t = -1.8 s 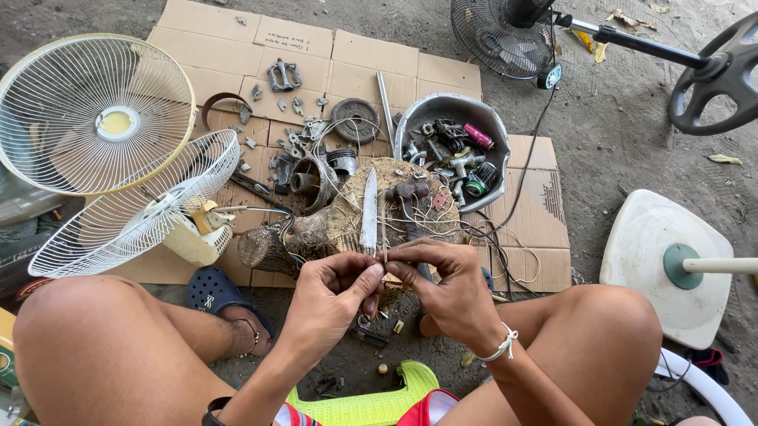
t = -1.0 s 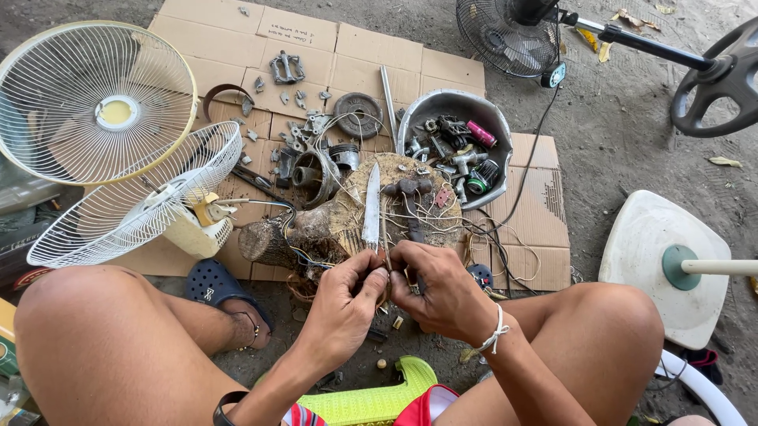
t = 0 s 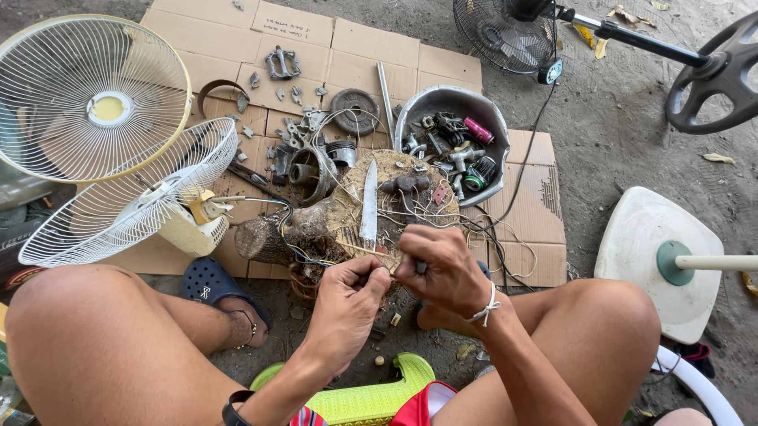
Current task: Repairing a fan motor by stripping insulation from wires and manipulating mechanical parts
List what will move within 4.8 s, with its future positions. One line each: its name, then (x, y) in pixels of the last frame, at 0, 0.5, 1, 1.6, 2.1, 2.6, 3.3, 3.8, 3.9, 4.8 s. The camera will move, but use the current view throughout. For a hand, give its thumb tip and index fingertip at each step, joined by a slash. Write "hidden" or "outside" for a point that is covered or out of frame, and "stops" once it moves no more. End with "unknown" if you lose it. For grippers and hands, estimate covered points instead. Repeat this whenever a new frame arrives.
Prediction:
copper wire strand bundle: (387, 266) (366, 276) (369, 278) (379, 276) (382, 283) (336, 312) (402, 290) (400, 260) (400, 259) (397, 243)
short beige insulation sleeve: (362, 250) (340, 251) (356, 265) (350, 270) (389, 260) (573, 168) hidden hidden hidden hidden
left hand: (388, 277)/(394, 285) (361, 290)/(365, 303) (361, 288)/(362, 299) (379, 285)/(373, 315) (382, 290)/(370, 327) (339, 337)/(332, 362) (396, 306)/(370, 327) (373, 251)/(373, 263) (374, 259)/(381, 264) (392, 258)/(394, 255)
right hand: (407, 259)/(414, 263) (396, 279)/(382, 259) (384, 292)/(378, 288) (385, 279)/(393, 280) (396, 260)/(405, 264) (570, 176)/(554, 183) (473, 263)/(480, 197) (431, 265)/(426, 253) (435, 264)/(427, 253) (404, 242)/(396, 232)

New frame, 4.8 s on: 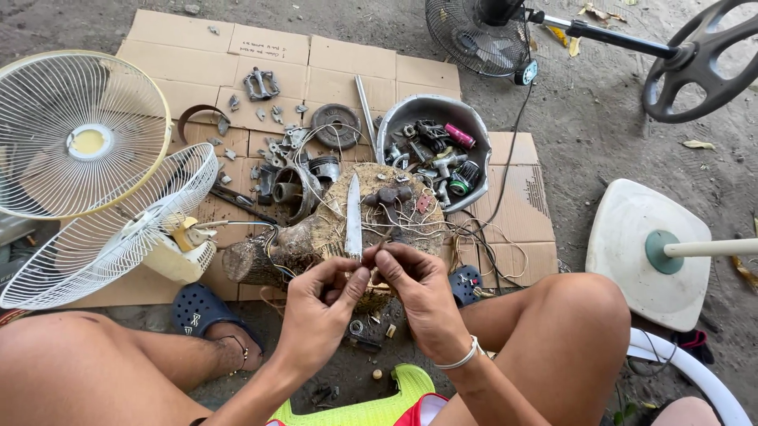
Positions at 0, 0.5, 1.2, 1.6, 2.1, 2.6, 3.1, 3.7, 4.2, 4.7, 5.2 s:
copper wire strand bundle: (373, 263) (365, 268) (367, 293) (364, 286) (331, 314) (349, 301) (350, 308) (382, 306) (337, 269) (366, 289) (381, 298)
left hand: (368, 278)/(372, 275) (360, 274)/(363, 237) (363, 327)/(371, 319) (366, 309)/(374, 303) (324, 255)/(323, 239) (334, 270)/(344, 245) (345, 279)/(352, 261) (365, 317)/(375, 325) (325, 251)/(337, 228) (353, 301)/(368, 286) (367, 320)/(388, 312)
right hand: (379, 261)/(371, 252) (371, 273)/(362, 275) (385, 292)/(371, 281) (365, 275)/(368, 279) (332, 299)/(336, 310) (363, 298)/(362, 298) (369, 300)/(368, 300) (386, 280)/(381, 276) (348, 295)/(357, 316) (383, 294)/(380, 298) (385, 277)/(378, 284)

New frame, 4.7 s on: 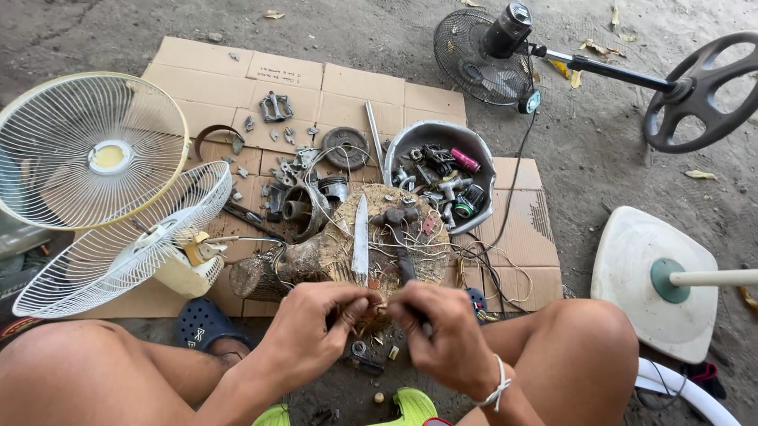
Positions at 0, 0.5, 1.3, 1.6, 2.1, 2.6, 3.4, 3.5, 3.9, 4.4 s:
copper wire strand bundle: (374, 304) (389, 314) (368, 303) (390, 317) (345, 291) (376, 308) (322, 265) (320, 265) (358, 296) (381, 308)
left hand: (361, 316)/(376, 302) (375, 335)/(397, 328) (346, 310)/(369, 287) (362, 330)/(378, 329) (343, 287)/(361, 264) (356, 325)/(370, 320) (282, 238)/(300, 222) (304, 251)/(314, 231) (340, 298)/(354, 273) (369, 327)/(396, 312)
right hand: (391, 310)/(388, 314) (393, 293)/(386, 300) (391, 306)/(392, 314) (402, 285)/(398, 291) (343, 308)/(356, 340) (392, 288)/(396, 302) (348, 306)/(338, 325) (331, 327)/(332, 350) (383, 322)/(373, 325) (398, 295)/(384, 307)

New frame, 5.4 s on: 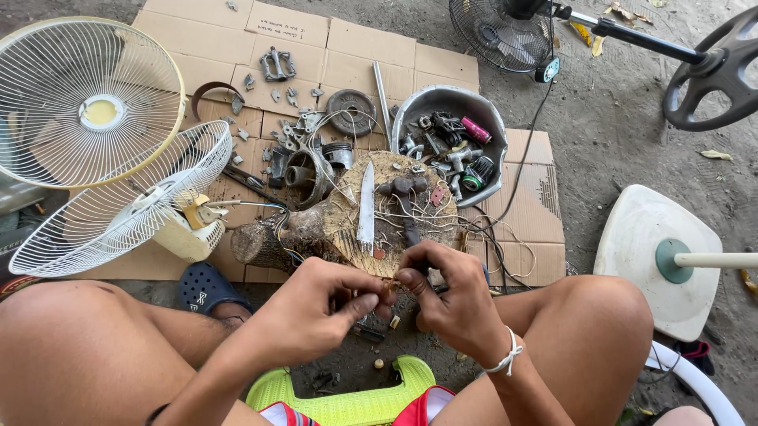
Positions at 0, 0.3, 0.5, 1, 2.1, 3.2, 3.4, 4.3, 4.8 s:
copper wire strand bundle: (388, 288) (356, 241) (349, 247) (389, 306) (375, 284) (380, 254) (374, 261) (375, 280) (330, 234)
left hand: (371, 309)/(386, 313) (345, 258)/(370, 221) (326, 256)/(359, 222) (354, 322)/(389, 322) (347, 293)/(372, 280) (364, 290)/(381, 252) (367, 288)/(374, 257) (349, 278)/(355, 307) (320, 241)/(345, 222)
right hand: (398, 278)/(400, 270) (355, 303)/(353, 312) (361, 335)/(357, 335) (409, 259)/(409, 261) (393, 288)/(399, 297) (371, 290)/(362, 283) (384, 287)/(379, 277) (444, 278)/(439, 282) (355, 300)/(360, 312)

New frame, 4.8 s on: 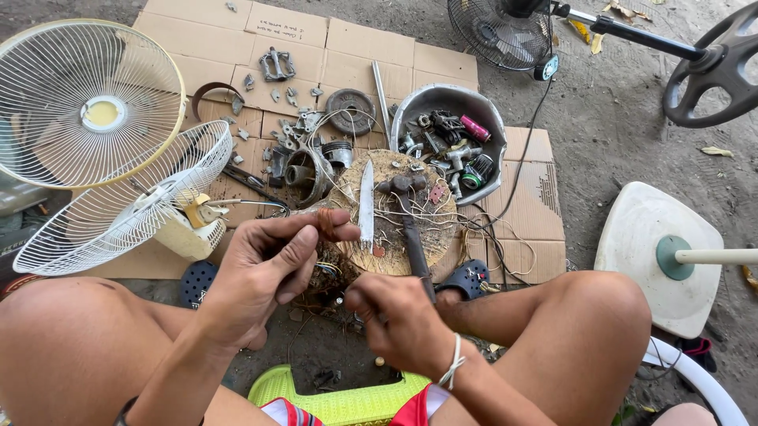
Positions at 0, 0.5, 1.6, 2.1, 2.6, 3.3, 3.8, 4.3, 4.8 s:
copper wire strand bundle: (328, 231) (378, 273) (379, 275) (337, 241) (364, 238) (362, 249) (372, 267) (364, 250) (381, 271)
left hand: (317, 238)/(342, 219) (364, 283)/(372, 267) (371, 278)/(378, 280) (308, 236)/(328, 246) (364, 247)/(375, 236) (357, 260)/(370, 259) (366, 265)/(374, 251) (342, 246)/(364, 250) (370, 281)/(376, 289)
right hand: (354, 296)/(359, 308) (402, 264)/(399, 269) (387, 275)/(386, 286) (391, 264)/(390, 287) (382, 291)/(381, 309) (379, 253)/(372, 265) (384, 275)/(386, 291) (367, 269)/(363, 283) (389, 262)/(393, 278)

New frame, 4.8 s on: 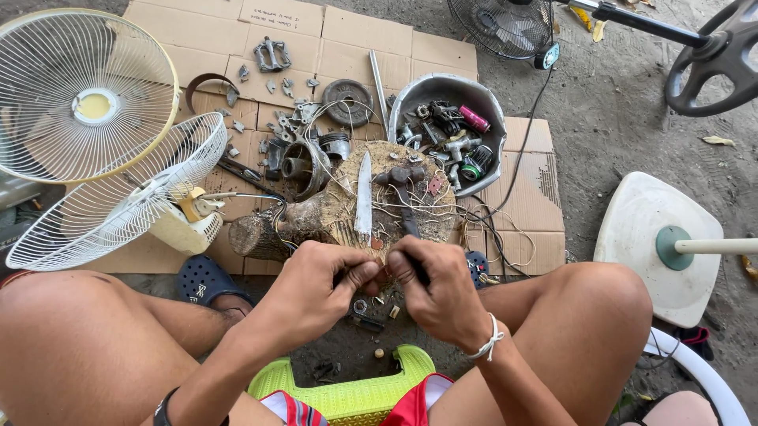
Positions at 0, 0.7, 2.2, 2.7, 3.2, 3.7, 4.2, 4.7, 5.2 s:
copper wire strand bundle: (379, 265) (338, 247) (378, 277) (344, 225) (355, 224) (373, 249) (384, 271) (326, 225) (387, 263)
left hand: (368, 276)/(375, 283) (333, 251)/(346, 230) (366, 286)/(388, 286) (334, 226)/(355, 209) (343, 231)/(366, 211) (367, 258)/(379, 242) (378, 283)/(387, 289) (330, 200)/(343, 206) (385, 250)/(384, 287)
right hand: (388, 256)/(392, 272) (345, 308)/(359, 321) (400, 258)/(400, 272) (358, 265)/(356, 297) (371, 277)/(383, 296) (387, 274)/(387, 282) (392, 256)/(389, 253) (318, 298)/(327, 310) (401, 236)/(394, 259)

